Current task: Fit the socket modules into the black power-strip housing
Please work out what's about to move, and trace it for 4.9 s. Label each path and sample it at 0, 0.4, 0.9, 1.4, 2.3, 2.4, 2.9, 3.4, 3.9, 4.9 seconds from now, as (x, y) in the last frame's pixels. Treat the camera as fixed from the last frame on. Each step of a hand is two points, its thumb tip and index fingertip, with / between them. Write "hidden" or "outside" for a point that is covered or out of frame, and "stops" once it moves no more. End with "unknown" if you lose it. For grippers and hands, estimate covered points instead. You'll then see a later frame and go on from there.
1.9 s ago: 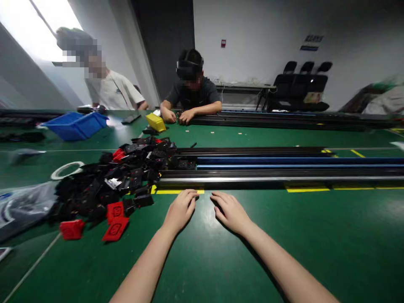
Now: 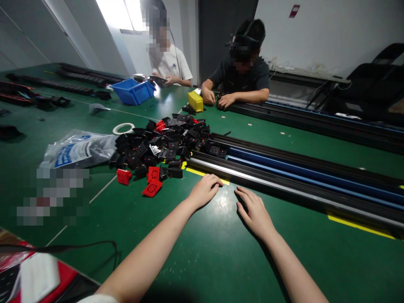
left hand: (218, 185)/(223, 187) (218, 186)/(223, 188) (218, 185)/(223, 188) (218, 185)/(223, 188) (218, 186)/(223, 188) (218, 186)/(223, 188) (218, 186)/(222, 188) (218, 186)/(223, 188) (216, 183)/(221, 187) (193, 165)/(196, 166)
right hand: (239, 204)/(234, 192) (239, 204)/(234, 192) (239, 204)/(234, 192) (239, 204)/(234, 192) (239, 204)/(234, 192) (239, 204)/(234, 192) (239, 204)/(234, 193) (238, 202)/(234, 192) (235, 194)/(229, 180) (226, 177)/(233, 177)

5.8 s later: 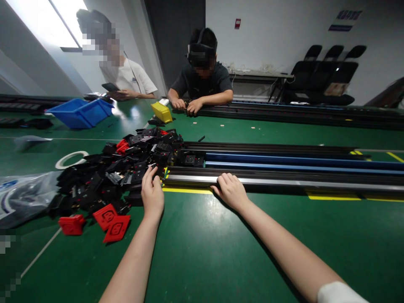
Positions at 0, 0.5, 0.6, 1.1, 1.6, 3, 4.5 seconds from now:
long black power-strip housing: (275, 183) (276, 181) (276, 182) (279, 184) (275, 184) (267, 186) (262, 183)
black socket module: (153, 174) (155, 178) (155, 176) (159, 176) (158, 176) (163, 175) (163, 176)
left hand: (157, 176)/(158, 168) (161, 177)/(160, 174) (162, 177)/(158, 171) (162, 179)/(156, 177) (159, 177)/(159, 170) (156, 171)/(159, 165) (156, 172)/(156, 169)
right hand: (212, 186)/(218, 185) (213, 186)/(221, 186) (214, 187)/(221, 187) (215, 188)/(222, 188) (216, 188)/(222, 188) (217, 188)/(221, 188) (191, 190)/(188, 168)

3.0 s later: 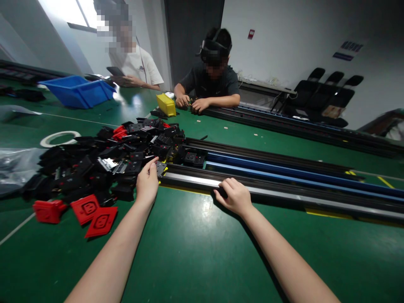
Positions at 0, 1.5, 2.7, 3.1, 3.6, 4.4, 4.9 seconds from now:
black socket module: (160, 169) (160, 170) (165, 171) (172, 172) (183, 174) (179, 171) (178, 169)
left hand: (154, 163)/(157, 158) (154, 165)/(154, 162) (164, 165)/(161, 163) (174, 166)/(165, 166) (182, 172)/(181, 175) (164, 165)/(169, 168) (156, 164)/(157, 156)
right hand: (216, 190)/(220, 190) (189, 189)/(189, 165) (192, 187)/(189, 164) (192, 187)/(189, 164) (192, 187)/(187, 163) (191, 189)/(185, 171) (191, 187)/(181, 175)

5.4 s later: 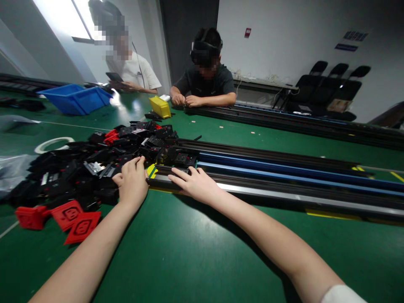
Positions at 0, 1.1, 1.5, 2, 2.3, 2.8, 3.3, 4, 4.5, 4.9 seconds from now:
black socket module: (166, 171) (167, 172) (169, 172) (178, 174) (184, 177) (184, 177) (185, 177) (181, 176) stops
black socket module: hidden (139, 169) (146, 170) (148, 171) (150, 171) (153, 172) (160, 174) (168, 174) (170, 179) (166, 174)
left hand: (146, 171)/(145, 158) (139, 165)/(141, 160) (139, 164)/(145, 161) (143, 165)/(148, 164) (144, 164)/(149, 163) (149, 166)/(153, 162) (158, 169)/(158, 165) (164, 174)/(159, 173) (164, 177)/(169, 174) (158, 172)/(163, 172)
right hand: (180, 188)/(170, 177) (179, 191)/(175, 179) (180, 192)/(179, 179) (181, 191)/(177, 166) (181, 190)/(177, 167) (180, 191)/(177, 167) (180, 190)/(178, 167) (180, 190)/(178, 167) (179, 191)/(173, 165) (180, 191)/(170, 167)

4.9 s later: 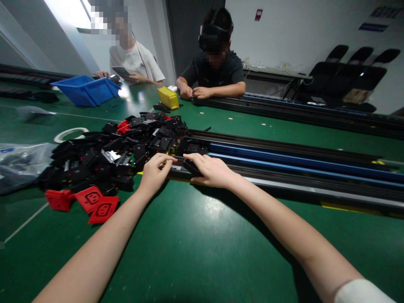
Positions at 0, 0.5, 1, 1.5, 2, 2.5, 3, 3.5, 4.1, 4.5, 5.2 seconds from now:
black socket module: hidden hidden hidden hidden hidden (149, 159) (152, 157) (157, 157) (160, 160) stops
left hand: (172, 161)/(176, 162) (171, 160)/(175, 162) (170, 160)/(173, 162) (170, 160)/(173, 162) (161, 160)/(162, 153) (156, 162)/(153, 155) (150, 161)/(152, 149) (155, 160)/(153, 149) (160, 156)/(160, 148) (153, 155)/(158, 154) (153, 151)/(160, 154)
right hand: (193, 180)/(184, 157) (192, 180)/(181, 159) (190, 179)/(178, 165) (190, 179)/(179, 167) (191, 179)/(190, 169) stops

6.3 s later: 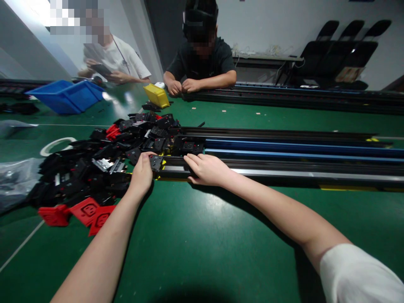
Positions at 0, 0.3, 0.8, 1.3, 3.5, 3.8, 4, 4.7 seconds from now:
black socket module: (177, 162) (177, 162) (178, 161) (186, 163) hidden hidden hidden hidden
black socket module: (156, 162) (158, 163) (160, 165) (167, 165) (174, 163) (174, 164) (176, 161) (182, 160)
red socket module: (101, 220) (101, 220) (101, 220) (101, 220) hidden (122, 187) (127, 175) (151, 172)
red socket module: (86, 210) (86, 210) (86, 210) (86, 210) hidden (107, 186) (116, 176) (118, 177)
left hand: (145, 154)/(156, 157) (153, 156)/(159, 154) (156, 157)/(161, 153) (166, 159)/(165, 154) unknown
right hand: (190, 177)/(186, 158) (190, 176)/(185, 158) (190, 176)/(186, 158) (189, 176)/(185, 157) (186, 178)/(171, 166) stops

